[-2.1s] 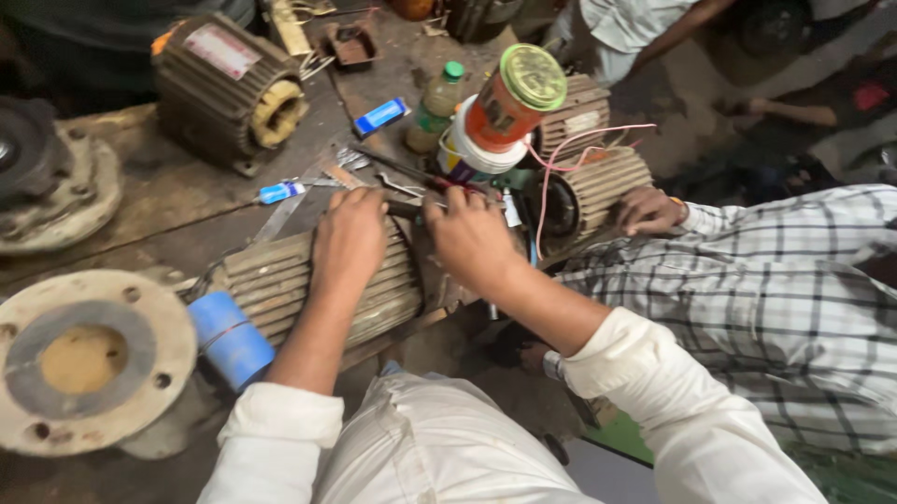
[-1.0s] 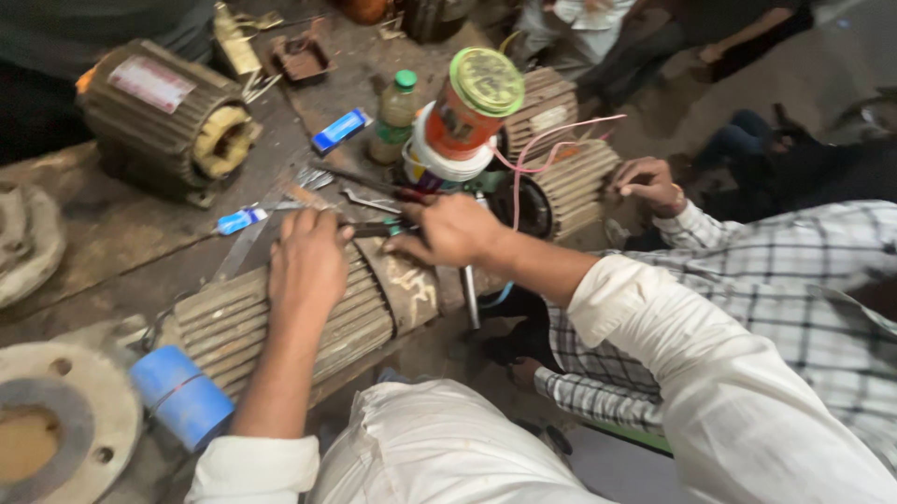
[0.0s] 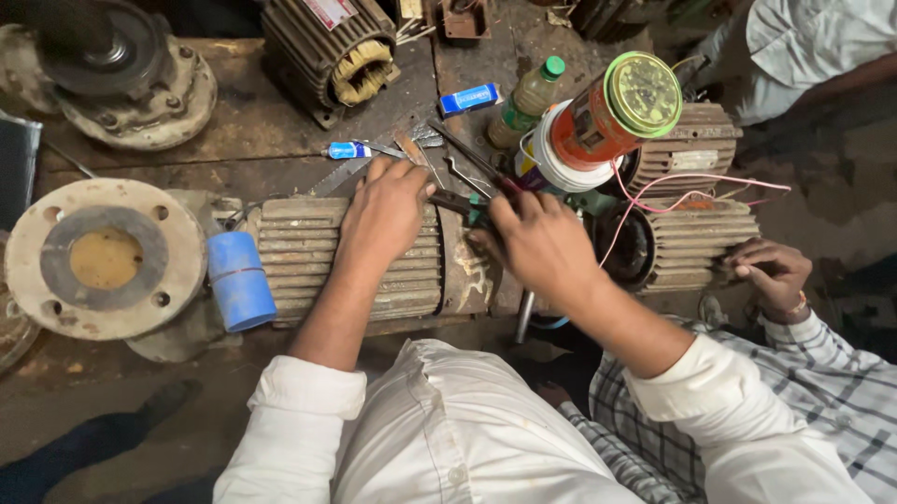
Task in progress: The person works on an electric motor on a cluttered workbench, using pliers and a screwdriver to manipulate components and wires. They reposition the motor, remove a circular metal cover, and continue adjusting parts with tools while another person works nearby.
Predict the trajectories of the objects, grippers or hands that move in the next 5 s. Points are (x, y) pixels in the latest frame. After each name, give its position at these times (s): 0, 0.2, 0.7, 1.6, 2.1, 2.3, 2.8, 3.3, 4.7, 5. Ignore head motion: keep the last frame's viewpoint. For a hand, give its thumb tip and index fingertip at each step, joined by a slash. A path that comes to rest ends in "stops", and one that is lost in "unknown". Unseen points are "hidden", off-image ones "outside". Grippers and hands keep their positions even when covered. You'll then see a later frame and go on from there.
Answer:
long-nose pliers with green and black handles: (474, 209) (475, 215) (489, 190) (470, 213) (493, 206) (495, 203) (480, 212) (532, 186) (513, 244) (513, 244)
left hand: (430, 188)/(426, 180) (432, 187)/(430, 178) (437, 188)/(432, 174) (436, 199)/(442, 188) (439, 194)/(438, 182) (440, 193)/(439, 179) (435, 194)/(437, 186) (434, 188)/(432, 171) (444, 212)/(441, 194) (435, 219)/(443, 198)
right hand: (479, 236)/(503, 206) (474, 246)/(500, 206) (498, 197)/(509, 194) (496, 253)/(500, 232) (515, 239)/(511, 211) (523, 227)/(513, 195) (505, 250)/(508, 225) (543, 219)/(546, 205) (530, 261)/(547, 245) (512, 271)/(528, 251)

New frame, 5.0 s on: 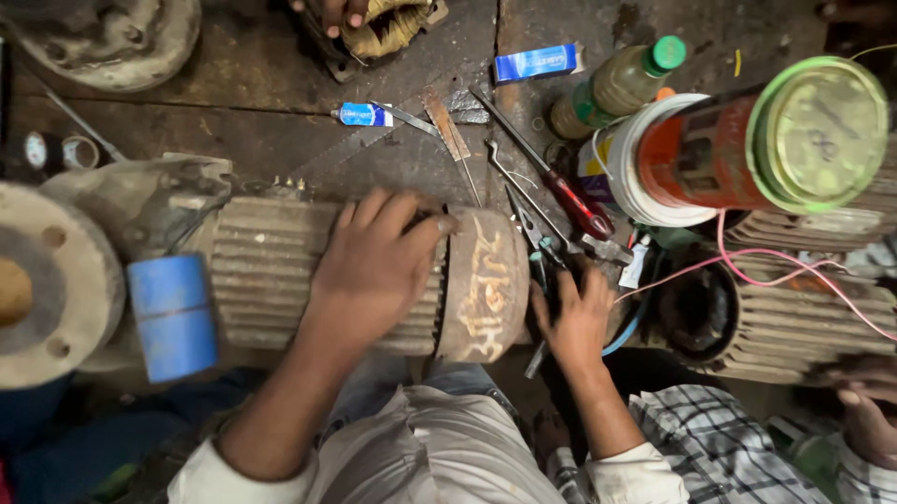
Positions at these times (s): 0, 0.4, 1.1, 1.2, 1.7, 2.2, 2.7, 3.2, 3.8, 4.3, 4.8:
long-nose pliers with green and black handles: (538, 244) (542, 262) (508, 264) (503, 269) (499, 273) (506, 283) (511, 253) (530, 300) (530, 295) (504, 227) (510, 238)
left hand: (431, 247)/(447, 221) (424, 238)/(426, 203) (422, 239)/(433, 192) (420, 243)/(429, 201) (427, 235)/(426, 211) (425, 236)/(428, 182) (425, 255)/(431, 201) (423, 242)/(430, 193) (426, 245)/(430, 194) (423, 239)/(425, 202) (418, 237)/(419, 202)
right hand: (534, 288)/(560, 269) (543, 285)/(563, 267) (523, 309)/(530, 283) (525, 314)/(529, 297) (500, 320)/(516, 279) (520, 319)/(546, 259) (534, 231)/(518, 204) (553, 336)/(557, 257) (586, 319)/(561, 237) (530, 215)/(497, 177) (542, 263)/(524, 201)

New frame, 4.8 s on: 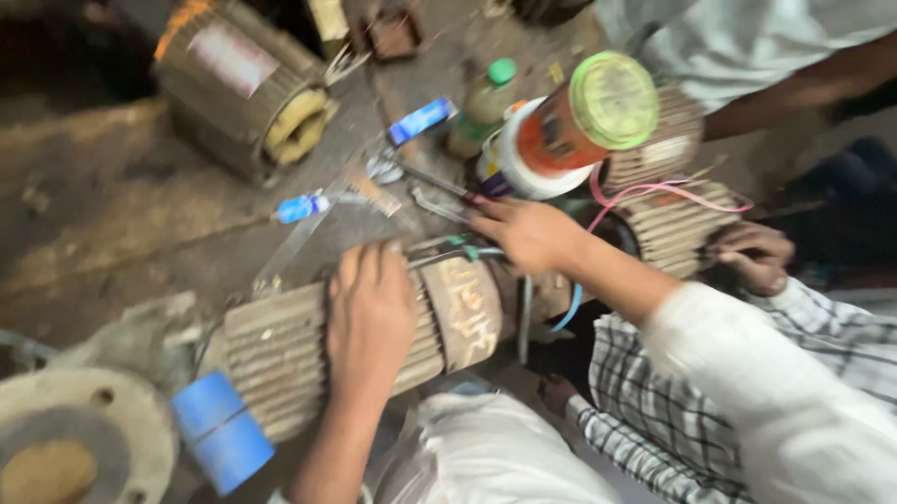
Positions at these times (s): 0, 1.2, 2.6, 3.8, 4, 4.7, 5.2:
long-nose pliers with green and black handles: (464, 249) (484, 270) stops
left hand: (405, 269)/(395, 243) (418, 250)/(405, 237) (428, 258)/(424, 246) (423, 258)/(415, 246) (431, 254)/(407, 244) (423, 260)/(413, 251) (427, 251)/(396, 241)
right hand: (495, 256)/(463, 216) (490, 279)/(505, 248) (487, 293)/(509, 256) (482, 288)/(500, 254) stops

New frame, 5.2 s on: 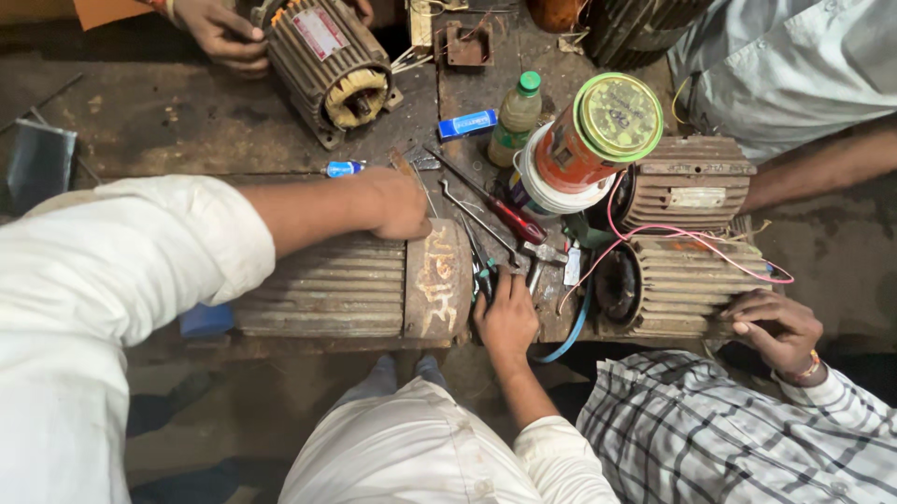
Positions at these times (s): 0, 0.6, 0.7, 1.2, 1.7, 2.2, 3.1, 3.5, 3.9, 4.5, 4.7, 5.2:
long-nose pliers with green and black handles: (484, 273) (507, 269) (522, 263) (490, 255) (520, 293) (519, 301) (521, 316) (522, 324) (522, 333) (512, 305) (511, 314) (526, 336)
left hand: (428, 228)/(408, 216) (428, 222)/(421, 211) (430, 220)/(420, 211) (420, 217)/(423, 211) (430, 221)/(415, 215) (420, 229)/(430, 218) (420, 224)/(416, 208) (426, 226)/(427, 215) (432, 223)/(424, 211) (419, 223)/(416, 211) stops
right hand: (480, 292)/(503, 262) (497, 275)/(533, 249) (512, 277)/(529, 266) (486, 278)/(505, 264) (511, 308)/(524, 314) (507, 318)/(521, 325) (513, 333)/(524, 329) (515, 338)/(525, 328) (513, 338)/(527, 328) (504, 320)/(515, 307) (508, 330)/(517, 321) (518, 351)/(525, 350)

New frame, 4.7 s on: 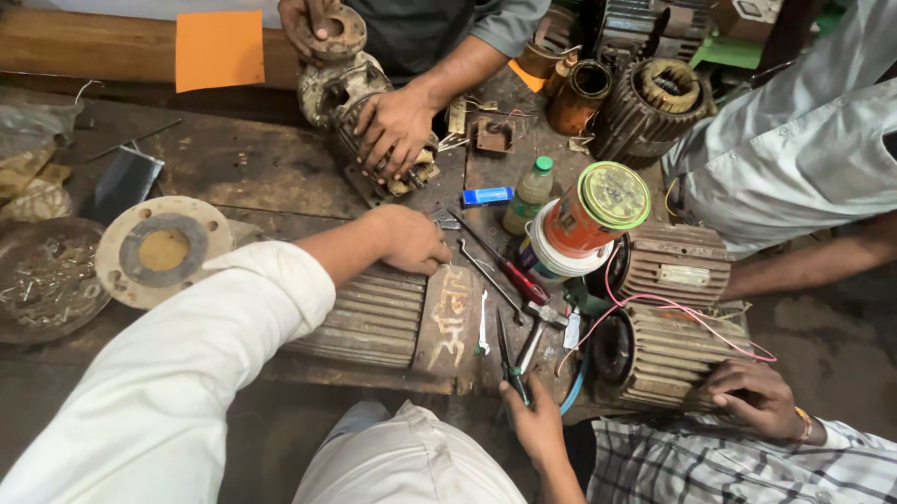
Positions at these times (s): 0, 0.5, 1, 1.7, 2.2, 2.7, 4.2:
long-nose pliers with green and black handles: (510, 371) (523, 396) (519, 393) (509, 383) (514, 391) (518, 383) (489, 341)
left hand: (433, 270)/(438, 263) (434, 272)/(431, 265) (439, 268)/(427, 259) (448, 271)/(440, 238) (454, 270)/(434, 264) (452, 273)/(443, 261) (440, 266)/(435, 249)
right hand: (505, 386)/(514, 380) (513, 410)/(521, 412) (508, 406)/(516, 407) (502, 400)/(509, 404) (505, 405)/(514, 413) (509, 399)/(514, 399) (489, 350)/(507, 335)

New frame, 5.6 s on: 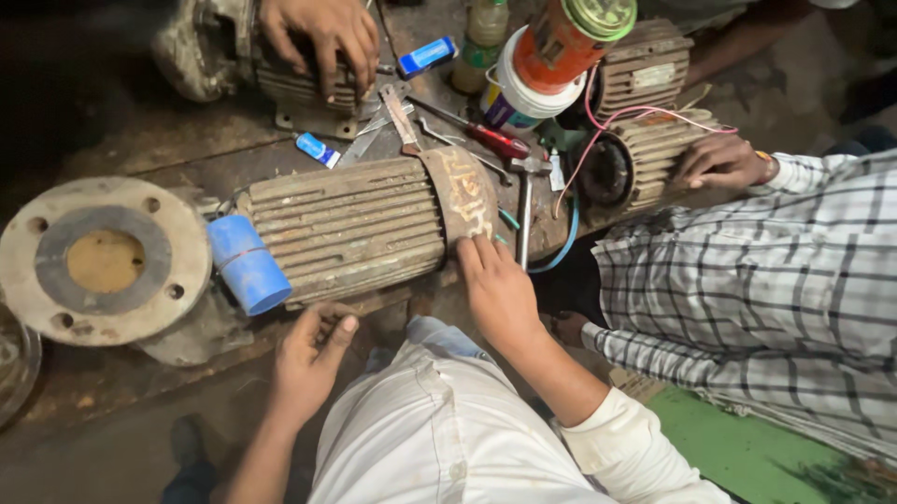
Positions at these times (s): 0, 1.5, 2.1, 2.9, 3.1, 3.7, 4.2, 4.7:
left hand: (353, 321)/(349, 317) (443, 334)/(438, 293) (335, 339)/(323, 323) (425, 270)/(432, 259) (423, 274)/(426, 261) (432, 270)/(440, 260) (394, 311)/(399, 291) (344, 356)/(337, 339)
right hand: (469, 269)/(464, 246) (466, 276)/(457, 287) (549, 228)/(542, 208) (512, 243)/(518, 225) (503, 241)/(509, 223) (490, 175)/(487, 163) (392, 141)/(389, 163) (389, 148)/(384, 169)

